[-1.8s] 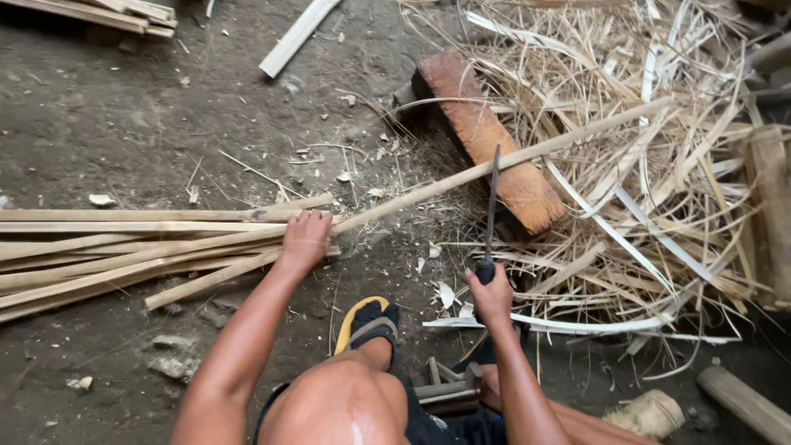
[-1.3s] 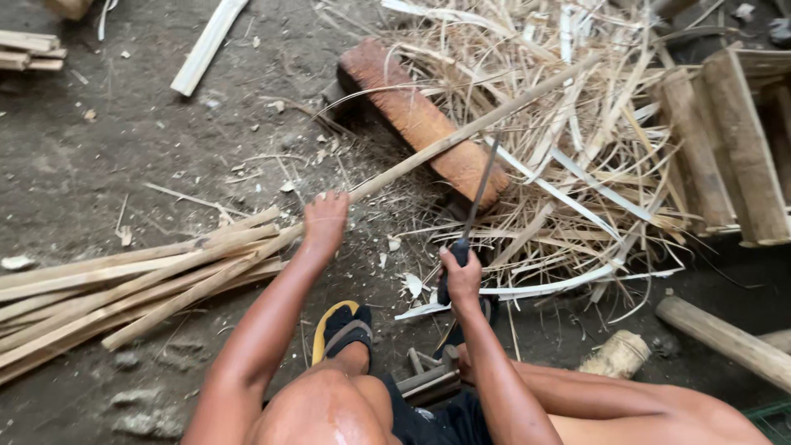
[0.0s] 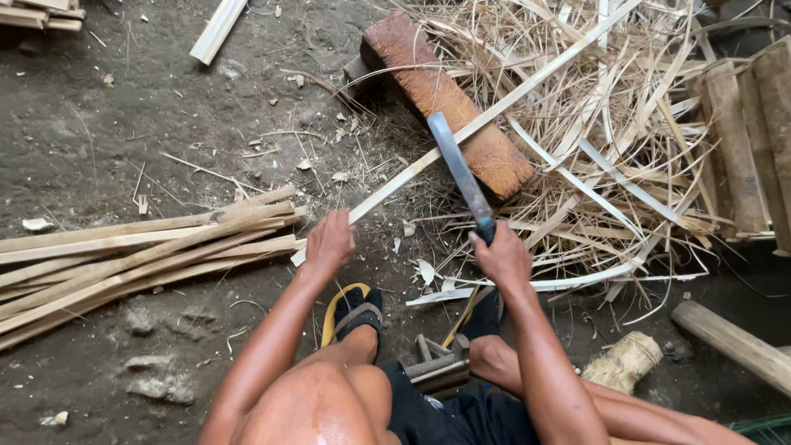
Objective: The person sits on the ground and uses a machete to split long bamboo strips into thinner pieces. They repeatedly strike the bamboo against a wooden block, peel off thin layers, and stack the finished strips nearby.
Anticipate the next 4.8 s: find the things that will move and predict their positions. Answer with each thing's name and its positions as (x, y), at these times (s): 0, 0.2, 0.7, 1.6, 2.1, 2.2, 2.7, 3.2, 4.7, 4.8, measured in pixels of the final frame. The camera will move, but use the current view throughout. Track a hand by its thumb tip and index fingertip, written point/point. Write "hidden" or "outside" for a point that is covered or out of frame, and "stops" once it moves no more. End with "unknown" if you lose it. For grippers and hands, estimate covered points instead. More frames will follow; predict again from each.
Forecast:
machete with dark handle: (462, 179) (428, 181) (421, 173) (516, 133) (370, 205) (373, 195) (406, 170) (395, 197) (533, 140) (503, 159)
long bamboo strip: (470, 130) (472, 130) (454, 137) (413, 157) (454, 137) (451, 136) (445, 134) (447, 153) (422, 157) (443, 149)
left hand: (352, 227)/(345, 223) (364, 222)/(353, 229) (348, 232)/(341, 238) (246, 258)/(235, 258) (323, 229)/(315, 231) (325, 228)/(318, 231) (305, 236)/(298, 238) (296, 243)/(283, 250) (270, 257)/(259, 260) (314, 239)/(301, 240)
right hand: (471, 235)/(493, 235) (446, 233)/(466, 236) (435, 244)/(457, 233) (508, 185)/(531, 194) (408, 246)/(431, 240) (407, 248)/(429, 241) (423, 234)/(446, 231) (440, 237)/(459, 229) (537, 196)/(556, 202) (521, 210)/(545, 211)

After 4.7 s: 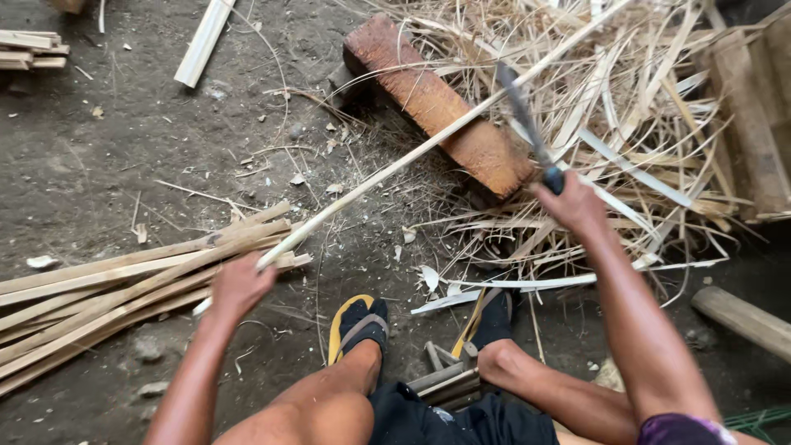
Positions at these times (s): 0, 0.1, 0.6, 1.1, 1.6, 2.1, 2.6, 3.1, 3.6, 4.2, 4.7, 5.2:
machete with dark handle: (530, 129) (500, 150) (402, 191) (396, 178) (413, 162) (437, 153) (448, 154) (422, 170) (487, 142) (424, 170) (514, 141) (469, 151)
long bamboo strip: (417, 153) (438, 145) (438, 152) (438, 146) (420, 151) (424, 158) (423, 157) (423, 161) (427, 157) (340, 215) (305, 242) (315, 236)
left hand: (270, 266)/(260, 270) (312, 245)/(300, 247) (341, 224)/(336, 228) (332, 229)/(332, 232) (305, 237)/(296, 226) (289, 247)/(277, 248) (266, 266)/(246, 274) (264, 274)/(245, 279) (310, 235)/(293, 210) (335, 229)/(327, 237) (256, 260)/(253, 267) (303, 245)/(288, 255)
right hand: (538, 186)/(559, 191) (522, 201)/(547, 201) (429, 246)/(453, 241) (426, 242)/(451, 238) (432, 230)/(454, 231) (455, 210)/(475, 213) (463, 209)/(486, 213) (446, 225)/(471, 224) (496, 189)/(523, 173) (457, 225)/(475, 221) (511, 188)/(529, 192) (480, 205)/(502, 208)

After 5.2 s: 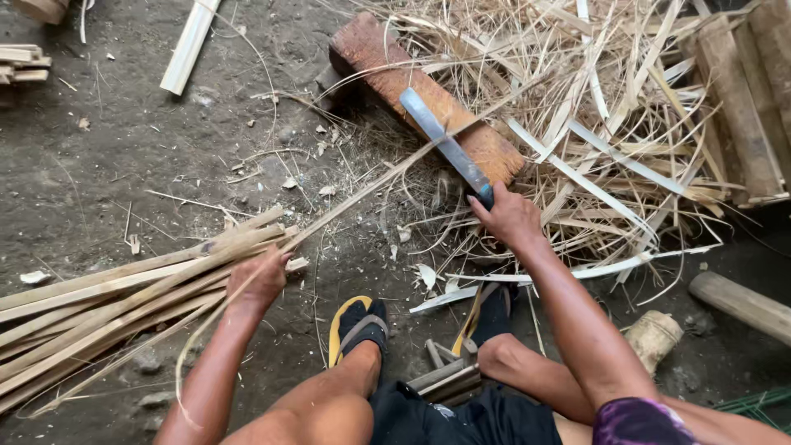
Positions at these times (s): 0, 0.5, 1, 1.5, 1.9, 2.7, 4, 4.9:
machete with dark handle: (447, 147) (433, 155) (423, 162) (417, 166) (541, 108) (509, 135) (374, 236) (548, 126)
long bamboo strip: (297, 241) (307, 235) (266, 257) (271, 254) (234, 284) (217, 281) (271, 259) (244, 284)
left hand: (284, 251)/(270, 262) (338, 218)/(337, 228) (257, 264)/(250, 267) (287, 249)/(280, 253) (248, 286)/(231, 296) (235, 283)/(218, 286) (274, 260)/(269, 263) (223, 304)/(222, 293)
right hand: (461, 201)/(484, 202) (444, 213)/(466, 216) (459, 213)/(476, 211) (450, 220)/(471, 212) (533, 171)/(546, 187) (512, 203)/(528, 205) (442, 250)/(463, 239) (534, 182)/(546, 196)

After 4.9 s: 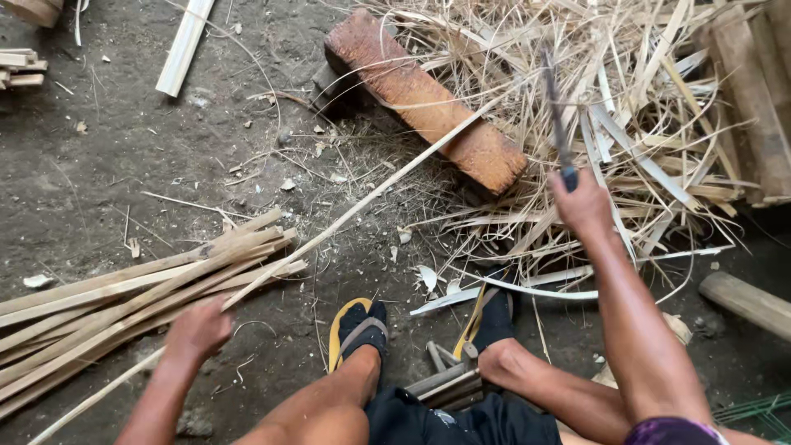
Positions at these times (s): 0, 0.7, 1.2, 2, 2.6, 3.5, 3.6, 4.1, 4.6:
machete with dark handle: (557, 120) (402, 187) (524, 116) (449, 181) (423, 162) (370, 172) (372, 176) (345, 149) (431, 172)
long bamboo strip: (253, 284) (290, 249) (260, 283) (258, 91) (250, 33) (187, 211) (189, 226) (173, 226) (186, 173)
left hand: (233, 305)/(232, 293) (307, 252)/(304, 255) (254, 295)/(240, 309) outside/(297, 33) outside/(287, 13) (223, 175)/(268, 194) (216, 169)/(265, 192) (201, 159)/(254, 197) (197, 96)/(264, 167)
right hand: (544, 178)/(557, 192) (448, 240)/(471, 228) (523, 183)/(532, 186) (440, 211)/(443, 213) (422, 224)/(430, 211) (393, 261)/(400, 239) (390, 264)/(398, 239) (392, 251)/(397, 231) (428, 222)/(432, 212)

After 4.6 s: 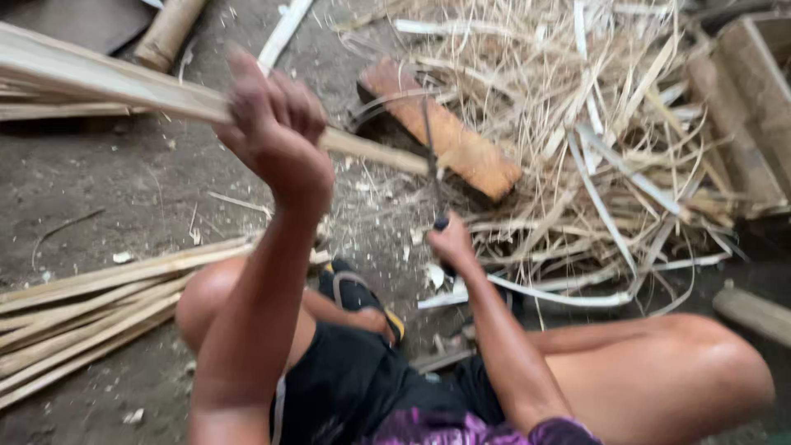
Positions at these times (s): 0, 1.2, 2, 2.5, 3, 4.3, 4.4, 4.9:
machete with dark handle: (435, 179) (404, 168) (388, 167) (440, 190) (453, 207) (453, 181) (432, 152) (401, 141)
long bamboo strip: (229, 111) (291, 95) (310, 80) (275, 63) (299, 30) (285, 21) (298, 37) (275, 41)
left hand: (238, 64)/(276, 118) (262, 94)/(310, 109) (346, 59)/(351, 97) (290, 32)/(303, 80) (251, 22)/(323, 38) (241, 22)/(307, 56) (264, 35)/(322, 64) (240, 25)/(297, 60)
right hand: (431, 223)/(436, 216) (420, 243)/(430, 234) (429, 256)/(437, 244) (440, 238)/(446, 234) (445, 241)/(453, 235) (451, 224)/(456, 221) (440, 224)/(449, 217) (429, 225)/(436, 220)

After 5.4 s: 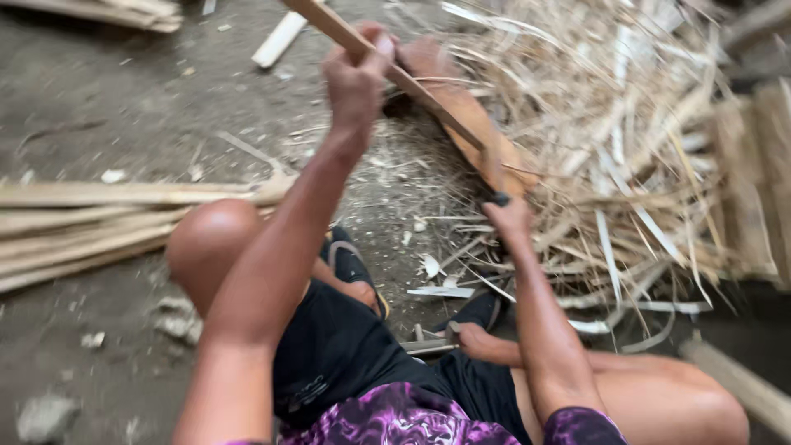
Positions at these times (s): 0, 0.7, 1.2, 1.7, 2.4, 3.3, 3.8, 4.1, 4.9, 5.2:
machete with dark handle: (494, 173) (512, 125) stops
long bamboo strip: (358, 47) (27, 158) outside (125, 235) hidden hidden hidden hidden hidden hidden
bundle of bamboo strips: (93, 229) (93, 229) (93, 229) (93, 229) (182, 233) (197, 254) (195, 256) (192, 251) (181, 245) (191, 248)
left hand: (370, 30)/(378, 22) (44, 148)/(65, 153) (79, 257)/(86, 259) (196, 238)/(204, 240) (197, 228)/(205, 242) (202, 234)/(218, 242) (195, 236)/(207, 234) (204, 233)/(214, 237) (206, 231)/(201, 257) (195, 250)/(201, 265)
right hand: (489, 208)/(500, 207) (315, 175)/(338, 172) (189, 216)/(216, 207) (237, 211)/(257, 208) (194, 220)/(197, 195) (230, 199)/(230, 183) (304, 160)/(301, 151) (258, 207)/(253, 196) (240, 237)/(235, 219) (234, 233)/(236, 220)

